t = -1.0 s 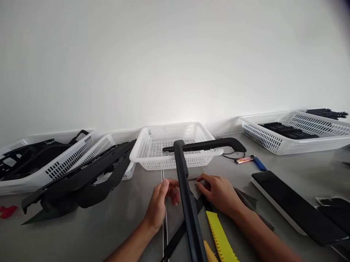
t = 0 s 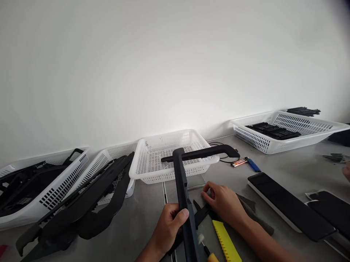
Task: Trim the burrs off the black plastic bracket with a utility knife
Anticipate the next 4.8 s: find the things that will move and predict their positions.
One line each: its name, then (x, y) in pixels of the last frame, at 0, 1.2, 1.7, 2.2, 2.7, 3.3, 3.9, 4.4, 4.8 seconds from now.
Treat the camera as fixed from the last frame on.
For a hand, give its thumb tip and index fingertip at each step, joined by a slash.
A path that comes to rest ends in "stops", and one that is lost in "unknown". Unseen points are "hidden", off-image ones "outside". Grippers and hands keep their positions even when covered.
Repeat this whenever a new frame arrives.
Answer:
long black plastic bracket: (185, 210) (186, 209) (174, 203) (181, 201) (189, 206) (172, 195) (172, 200) (166, 200) (168, 201)
yellow rotary tool: (213, 258) (213, 258) (209, 248) (205, 237) (203, 228) (191, 213) (200, 208) (194, 206) (193, 208)
left hand: (189, 207)/(181, 224) (188, 204)/(194, 220) (177, 199)/(180, 215) (184, 204)/(189, 203) (201, 226)/(202, 200) (182, 198)/(180, 192) (174, 197)/(176, 184) (165, 185)/(174, 185) (167, 189)/(179, 200)
right hand: (204, 192)/(205, 195) (204, 193)/(204, 194) (203, 243)/(212, 251) (189, 203)/(200, 220) (198, 189)/(197, 205) (186, 213)/(176, 193) (195, 205)/(184, 202) (189, 214)/(187, 210) unknown

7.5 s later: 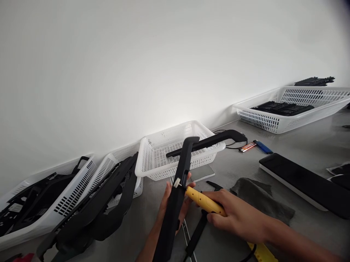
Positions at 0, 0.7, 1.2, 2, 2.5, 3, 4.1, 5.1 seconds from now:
long black plastic bracket: (175, 204) (182, 213) (191, 213) (168, 214) (168, 215) (173, 215) (174, 215) (188, 219)
yellow rotary tool: (207, 203) (208, 200) (209, 192) (205, 213) (205, 215) (207, 236) hidden (208, 191)
left hand: (169, 180)/(184, 175) (172, 182)/(185, 183) (180, 188)/(195, 192) (166, 179)/(177, 177) (167, 178)/(179, 175) (167, 179)/(180, 176) (180, 184)/(182, 177) (191, 189)/(193, 188)
right hand: (212, 219)/(211, 217) (211, 215)/(202, 210) (207, 205)/(203, 204) (210, 231)/(221, 225) (211, 232)/(221, 227) (221, 252)/(228, 237) outside (201, 196)/(211, 205)

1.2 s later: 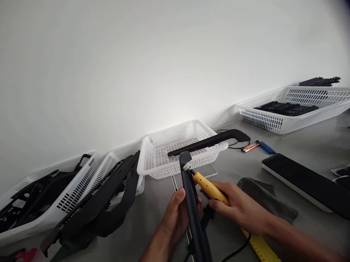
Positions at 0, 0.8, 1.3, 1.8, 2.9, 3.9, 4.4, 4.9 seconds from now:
long black plastic bracket: (193, 211) (171, 212) (170, 213) (175, 213) (176, 213) (190, 217) (182, 217) (180, 215)
yellow rotary tool: (211, 191) (207, 212) (207, 214) (210, 234) hidden (210, 190) (207, 216) (208, 211)
left hand: (182, 186)/(197, 191) (169, 177)/(179, 176) (169, 177)/(181, 174) (169, 177)/(182, 175) (182, 183)/(184, 176) (193, 187)/(195, 186) (179, 182)/(180, 181) (176, 180)/(180, 174)
right hand: (209, 204)/(206, 202) (213, 230)/(223, 223) (213, 231)/(223, 225) (224, 251)/(231, 236) outside (204, 195)/(213, 203) (208, 230)/(225, 225) (207, 220)/(215, 220)

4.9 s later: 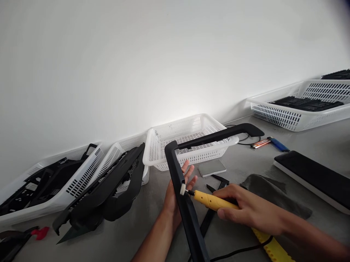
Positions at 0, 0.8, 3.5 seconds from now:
long black plastic bracket: (185, 205) (200, 191) (192, 219)
yellow rotary tool: (215, 203) (228, 192) (246, 238)
left hand: (182, 172)/(186, 166) (201, 155)/(205, 153) (193, 188)/(194, 184)
right hand: (215, 211)/(222, 212) (232, 198)/(222, 204) outside

